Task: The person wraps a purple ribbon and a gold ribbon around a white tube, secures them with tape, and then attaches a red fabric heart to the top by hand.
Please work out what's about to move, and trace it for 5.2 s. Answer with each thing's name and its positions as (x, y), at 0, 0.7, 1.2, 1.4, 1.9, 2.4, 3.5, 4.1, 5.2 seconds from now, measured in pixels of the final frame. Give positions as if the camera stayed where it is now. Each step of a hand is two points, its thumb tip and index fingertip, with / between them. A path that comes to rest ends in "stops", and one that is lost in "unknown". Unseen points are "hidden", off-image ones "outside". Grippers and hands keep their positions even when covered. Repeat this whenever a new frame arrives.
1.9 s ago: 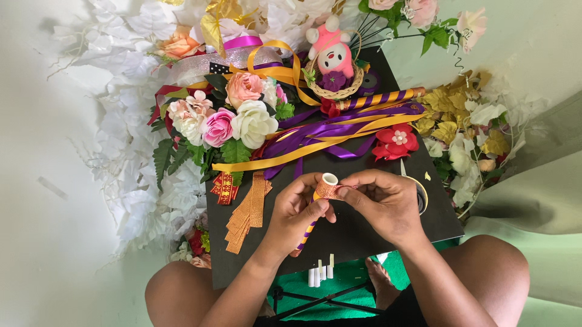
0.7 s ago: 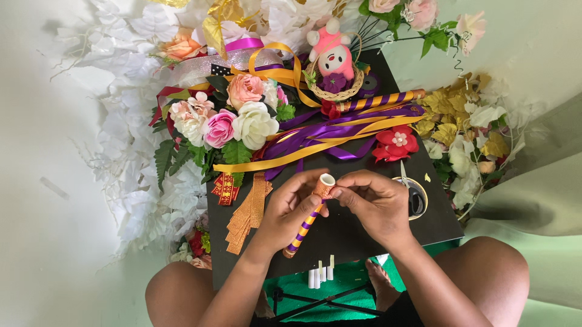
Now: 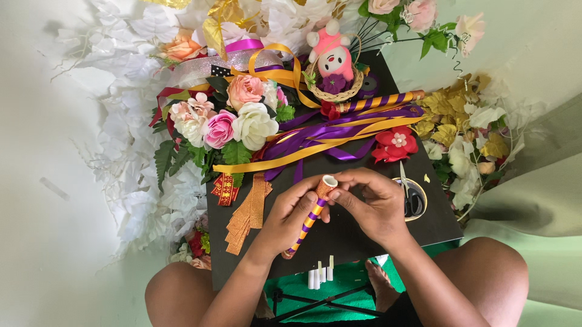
purple and gold striped tube: (307, 220) (314, 216) (307, 222) (305, 222) (305, 223) (302, 221) (311, 206) (312, 206) (314, 212)
small strip of tape: (331, 261) (331, 261) (331, 261) (331, 261) (329, 261) (364, 176) (337, 205) (331, 202) hidden
left hand: (313, 193)/(333, 176) (325, 212)/(338, 197) (324, 209)/(339, 198) (322, 207)/(339, 195) (322, 209)/(338, 195) (318, 204)/(330, 187) (328, 204)/(337, 189) (331, 205)/(341, 188) (331, 209)/(346, 192)
right hand: (330, 193)/(337, 175) (346, 219)/(351, 185) (348, 269)/(340, 258) (332, 274)/(332, 264) (334, 266)/(332, 264) (374, 191)/(375, 182) (348, 211)/(347, 181) (337, 207)/(354, 180) (340, 200)/(340, 191)

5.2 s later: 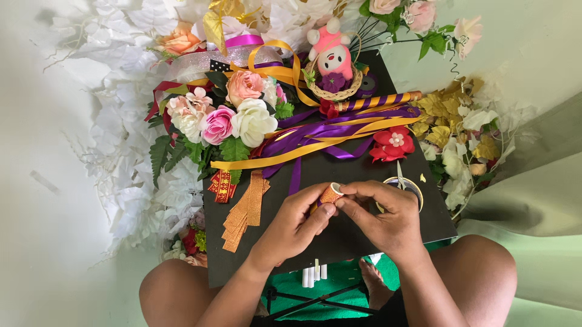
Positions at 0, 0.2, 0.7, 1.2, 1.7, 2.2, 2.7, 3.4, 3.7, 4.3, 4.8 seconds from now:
purple and gold striped tube: (315, 209) (309, 223) (311, 248) (307, 248) (305, 245) (298, 221) (297, 219) stops
red fabric heart petal: (393, 144) (393, 144) (393, 144) (393, 144) (393, 144) (393, 144) (395, 140) (326, 182) (314, 183) (315, 171) (315, 178)
small white flower: (397, 139) (397, 139) (397, 139) (397, 139) (397, 139) (397, 139) (401, 136) (371, 190) (357, 193) (351, 189) (326, 199)
left hand: (332, 207)/(347, 190) (331, 208)/(348, 191) (334, 216)/(351, 223) (335, 205)/(341, 229) (336, 208)/(348, 211) (326, 206)/(325, 181) (328, 208)/(333, 190) (317, 187)/(315, 191) (306, 184)/(292, 175) (310, 186)/(316, 170) (304, 178)/(309, 181)
right hand: (341, 198)/(341, 189) (339, 199)/(340, 190) (343, 214)/(349, 206) (342, 214)/(345, 203) (339, 211)/(343, 196) (411, 140)/(419, 141) (404, 141)/(405, 142) (373, 188)/(365, 190) (363, 193)/(364, 193) (353, 201)/(352, 190) (328, 207)/(325, 200)

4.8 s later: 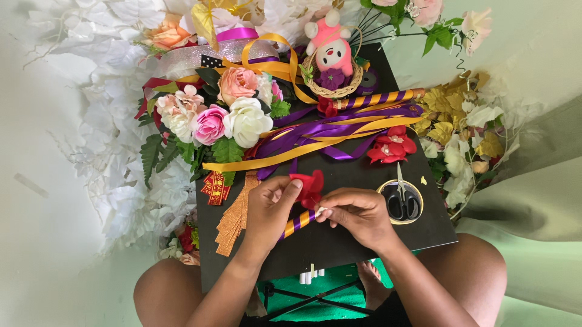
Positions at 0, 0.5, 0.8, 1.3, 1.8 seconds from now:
red fabric heart petal: (308, 187) (313, 184) (313, 184) (312, 185) (319, 197)
left hand: (299, 182)/(305, 185) (309, 191)/(309, 178) (308, 193)/(309, 180) (311, 192)/(312, 177) (320, 199)/(320, 188)
right hand: (324, 213)/(321, 205) (327, 206)/(322, 199) (325, 204)/(322, 198) (324, 203)/(322, 196) (325, 200)/(324, 194)

